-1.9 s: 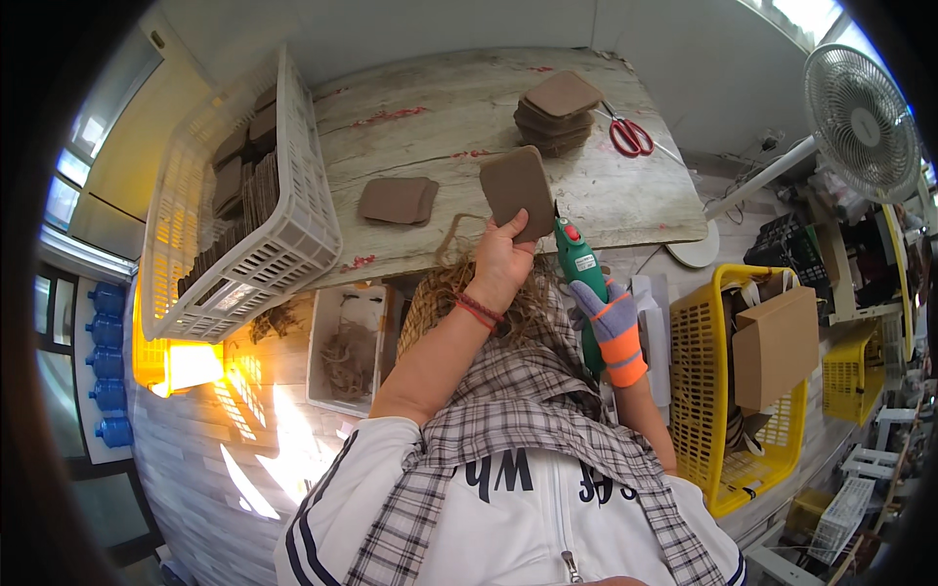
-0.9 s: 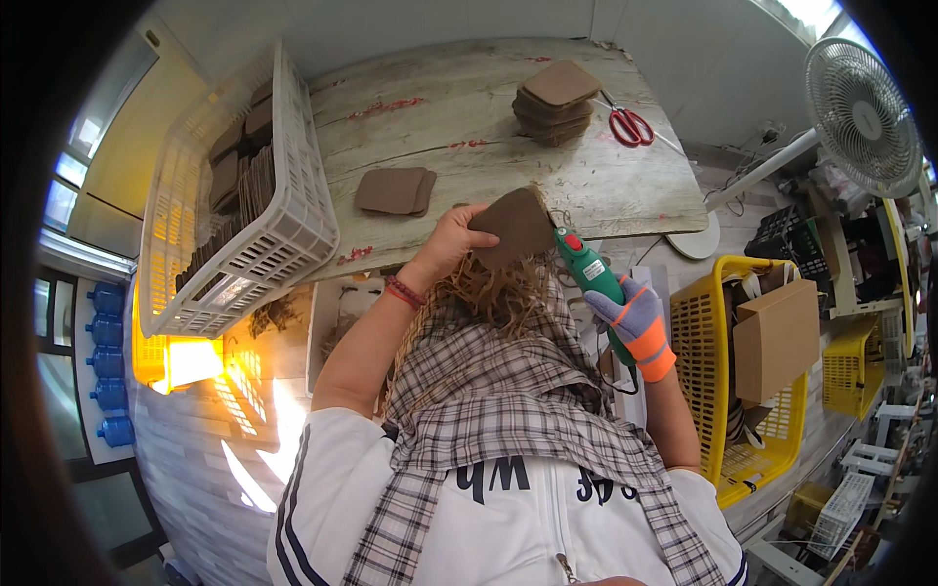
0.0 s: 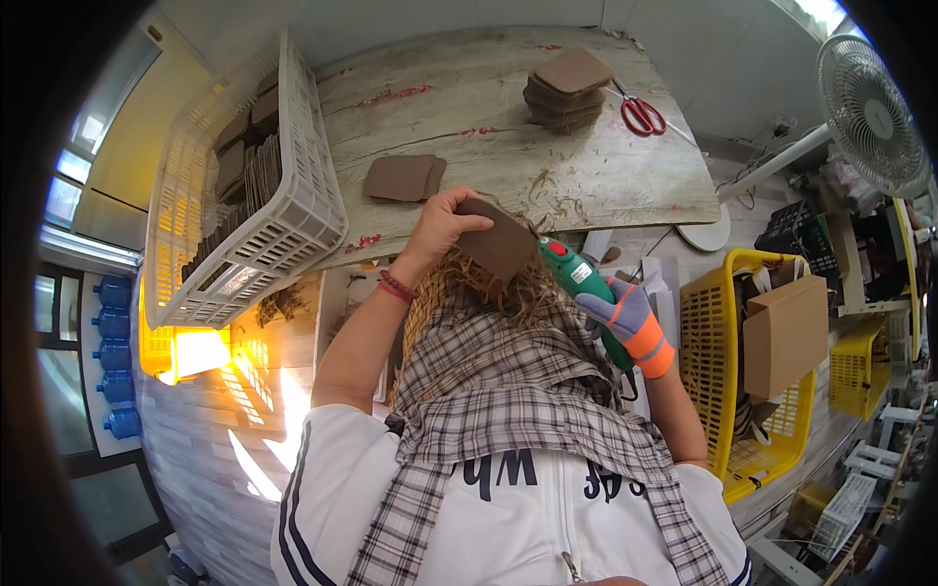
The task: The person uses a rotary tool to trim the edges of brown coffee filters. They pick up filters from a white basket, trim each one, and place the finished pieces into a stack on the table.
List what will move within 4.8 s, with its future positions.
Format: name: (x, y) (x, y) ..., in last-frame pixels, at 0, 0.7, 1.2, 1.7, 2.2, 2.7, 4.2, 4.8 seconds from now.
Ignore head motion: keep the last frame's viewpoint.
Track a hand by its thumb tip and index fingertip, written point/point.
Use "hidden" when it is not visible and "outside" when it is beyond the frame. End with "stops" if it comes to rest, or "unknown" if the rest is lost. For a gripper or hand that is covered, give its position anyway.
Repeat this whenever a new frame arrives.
green electric trimming tool: (583, 281) (566, 277) (593, 274) (630, 289) (614, 289) (604, 289) (598, 240) (620, 239)
tall stack of brown filters: (566, 91) (566, 91) (566, 91) (572, 97) (530, 160) (541, 160) (527, 156) (527, 156)
brown coffee filter: (495, 240) (501, 272) (404, 169) stops
brown coffee filter: (573, 70) (573, 70) (573, 70) (588, 74) (538, 144) (546, 142) (520, 153) (535, 186)
left hand: (491, 220)/(487, 211) (507, 256)/(511, 243) (397, 141)/(384, 130) (600, 88)/(563, 66) (544, 173)/(558, 119) (513, 157)/(512, 112) (524, 176)/(513, 152) (527, 209)/(524, 176)
right hand: (579, 300)/(584, 296) (559, 297)/(565, 290) (587, 288)/(590, 287) (622, 300)/(624, 299) (609, 305)/(611, 304) (592, 303)/(600, 300) (584, 266)/(593, 251) (608, 266)/(612, 255)

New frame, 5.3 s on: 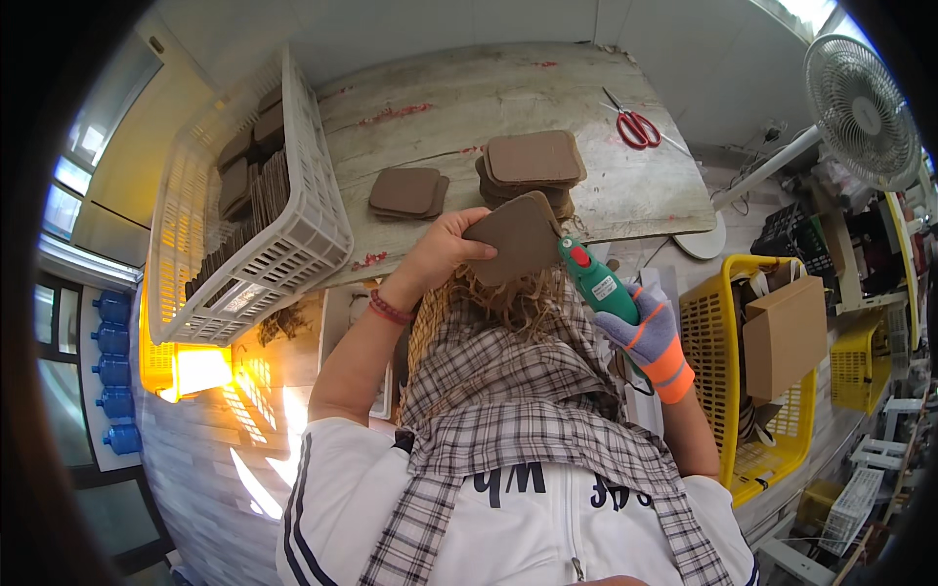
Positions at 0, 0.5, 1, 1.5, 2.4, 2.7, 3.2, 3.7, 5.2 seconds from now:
green electric trimming tool: (602, 289) (592, 290) (581, 300) (568, 304) (585, 299) (589, 301) (593, 293) (595, 289) (624, 237)
brown coffee filter: (513, 237) (494, 255) (479, 257) (485, 279) (399, 187) stops
brown coffee filter: (532, 157) (532, 157) (532, 157) (532, 157) (532, 157) (538, 157) (539, 160) (536, 160) (551, 195)
left hand: (495, 253)/(509, 228) (480, 254)/(478, 233) (472, 246)/(467, 230) (483, 267)/(485, 235) (466, 159)/(453, 128) (517, 176)/(507, 138) (515, 174)/(505, 138) (517, 171)/(506, 131) (543, 214)/(539, 189)
right hand: (596, 318)/(607, 294) (586, 315)/(591, 302) (579, 325)/(584, 315) (566, 327)/(572, 314) (583, 322)/(589, 311) (586, 324)/(595, 311) (590, 316)/(594, 310) (591, 313)/(595, 307) (616, 263)/(619, 257)

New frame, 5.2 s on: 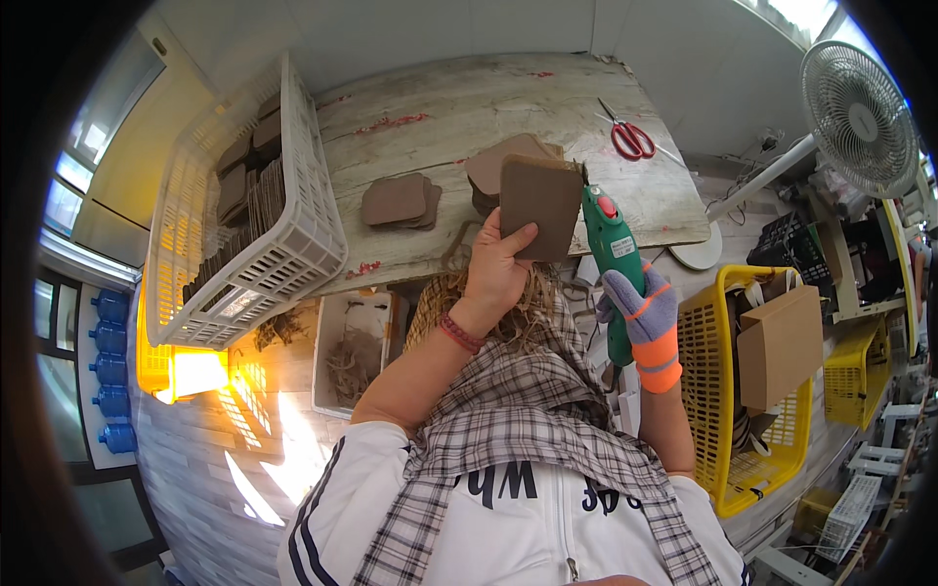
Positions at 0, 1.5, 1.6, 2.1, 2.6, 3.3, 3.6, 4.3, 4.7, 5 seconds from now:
green electric trimming tool: (614, 249) (553, 315) (553, 314) (545, 301) (570, 312) (578, 306) (579, 304) (590, 269) (596, 264) (605, 254)
brown coffee filter: (539, 208) (459, 281) (463, 286) (429, 260) (393, 198) stops
brown coffee filter: (501, 158) (501, 158) (501, 158) (501, 158) (501, 158) (517, 168) (518, 170) (483, 161) (510, 165) (536, 194)
left hand: (533, 226)/(530, 202) (458, 265)/(455, 251) (464, 273)/(460, 257) (418, 239)/(419, 225) (469, 173)/(448, 145) (502, 180)/(484, 145) (502, 181)/(482, 150) (489, 178)/(477, 163) (519, 187)/(507, 166) (543, 217)/(529, 190)
right hand: (605, 275)/(609, 269) (553, 341)/(559, 325) (550, 340)/(556, 325) (542, 326)/(548, 312) (568, 337)/(576, 324) (574, 330)/(581, 320) (574, 327)/(582, 319) (582, 294)/(589, 288) (586, 289)/(591, 285) (596, 281)/(599, 276)

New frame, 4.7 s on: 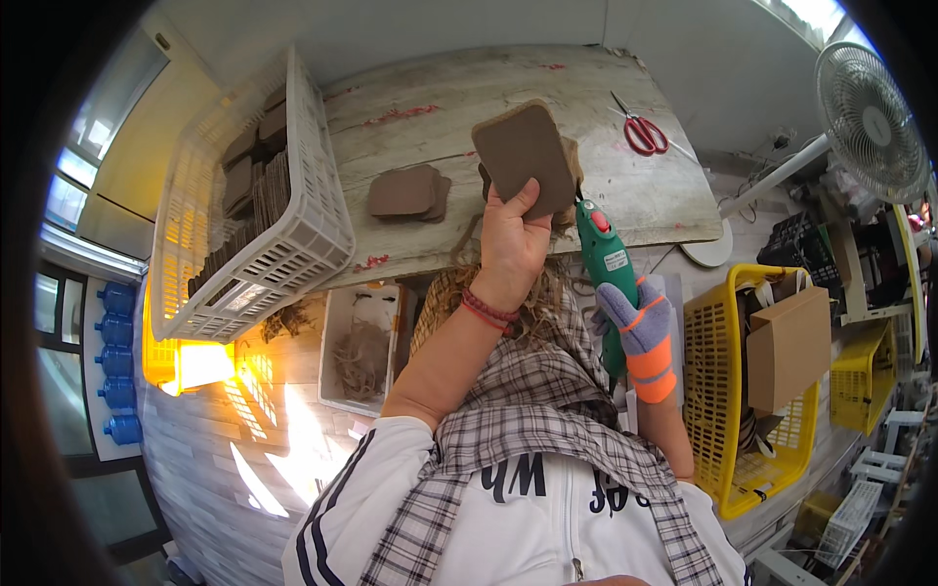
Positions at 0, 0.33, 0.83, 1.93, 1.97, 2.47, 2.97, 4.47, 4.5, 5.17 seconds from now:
green electric trimming tool: (610, 262) (618, 252) (626, 280) (581, 313) (580, 314) (563, 313) (577, 302) (592, 268) (592, 269) (619, 257)
brown coffee filter: (525, 160) (548, 190) (532, 215) (477, 269) (478, 270) (489, 301) (403, 190) stops
brown coffee filter: (528, 156) (528, 156) (528, 156) (528, 156) (528, 156) (528, 156) (528, 156) (503, 169) (505, 169) (540, 214)
left hand: (532, 181)/(519, 160) (556, 213)/(542, 184) (520, 236)/(522, 204) (472, 249)/(467, 237) (473, 251)/(468, 238) (493, 288)/(497, 267) (389, 177)/(384, 164) (512, 188)/(498, 167) (514, 189)/(500, 168) (539, 239)/(533, 207)
right hand: (599, 287)/(604, 283) (609, 279)/(612, 274) (622, 307)/(626, 298) (580, 340)/(584, 326) (579, 341)/(582, 327) (561, 338)/(566, 324) (576, 327)/(581, 315) (583, 293)/(590, 290) (583, 293)/(590, 290) (609, 284)/(614, 273)

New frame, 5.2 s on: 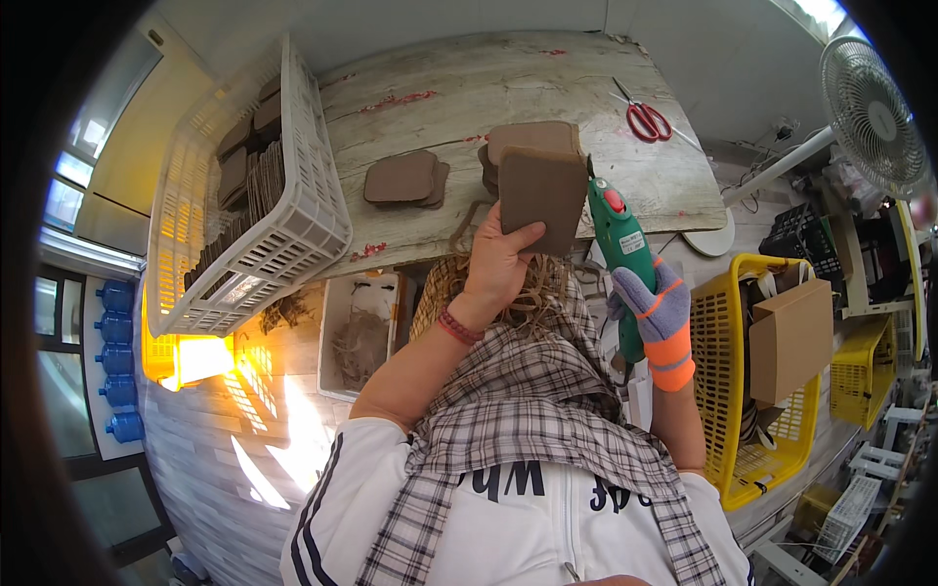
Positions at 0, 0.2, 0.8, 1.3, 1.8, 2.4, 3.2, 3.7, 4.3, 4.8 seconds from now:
green electric trimming tool: (623, 245) (626, 263) (594, 276) (583, 296) (563, 296) (581, 295) (592, 290) (591, 255) (618, 240) (604, 284)
brown coffee filter: (542, 199) (530, 203) (511, 256) (473, 249) (485, 284) (399, 178) stops
brown coffee filter: (533, 139) (533, 139) (533, 139) (533, 139) (533, 139) (533, 139) (525, 129) (487, 149) (540, 197) (505, 226)
left hand: (541, 226)/(535, 193) (518, 229)/(519, 193) (494, 266)/(506, 240) (467, 230)/(463, 217) (492, 270)/(495, 256) (412, 154)/(394, 128) (494, 146)/(487, 126) (506, 175)/(494, 153) (541, 225)/(532, 193) (488, 241)/(497, 215)
right hand: (613, 273)/(618, 261) (615, 293)/(622, 277) (587, 307)/(593, 288) (583, 323)/(588, 311) (563, 323)/(569, 306) (576, 320)/(584, 306) (586, 316)/(594, 303) (581, 282)/(590, 271) (608, 269)/(613, 260) (596, 313)/(607, 291)

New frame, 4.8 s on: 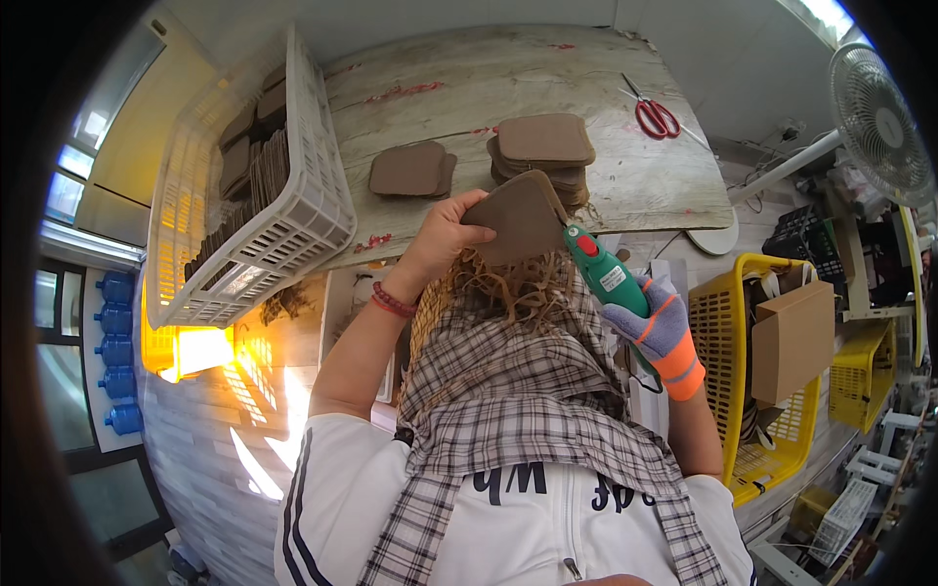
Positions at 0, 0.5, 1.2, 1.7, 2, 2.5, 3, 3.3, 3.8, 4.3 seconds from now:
green electric trimming tool: (611, 280) (596, 277) (583, 294) (559, 282) (579, 282) (592, 292) (597, 286) (601, 249) (618, 241) (645, 234)
brown coffee filter: (516, 218) (504, 249) (479, 250) (493, 281) (411, 172) stops
brown coffee filter: (545, 138) (545, 138) (545, 138) (545, 138) (545, 138) (545, 138) (535, 118) (512, 120) (544, 144) (566, 180)
left hand: (495, 234)/(505, 208) (482, 257)/(497, 232) (475, 232)/(474, 221) (492, 264)/(497, 249) (397, 156)/(396, 144) (520, 146)/(508, 112) (512, 136)/(496, 118) (507, 141)/(497, 122) (546, 168)/(535, 145) (554, 203)/(550, 173)
right hand: (603, 308)/(614, 286) (593, 305)/(597, 294) (582, 320)/(587, 307) (558, 308)/(562, 297) (574, 306)/(580, 294) (588, 317)/(595, 303) (593, 310)/(599, 301) (594, 276)/(600, 271) (606, 267)/(612, 258) (636, 263)/(637, 253)

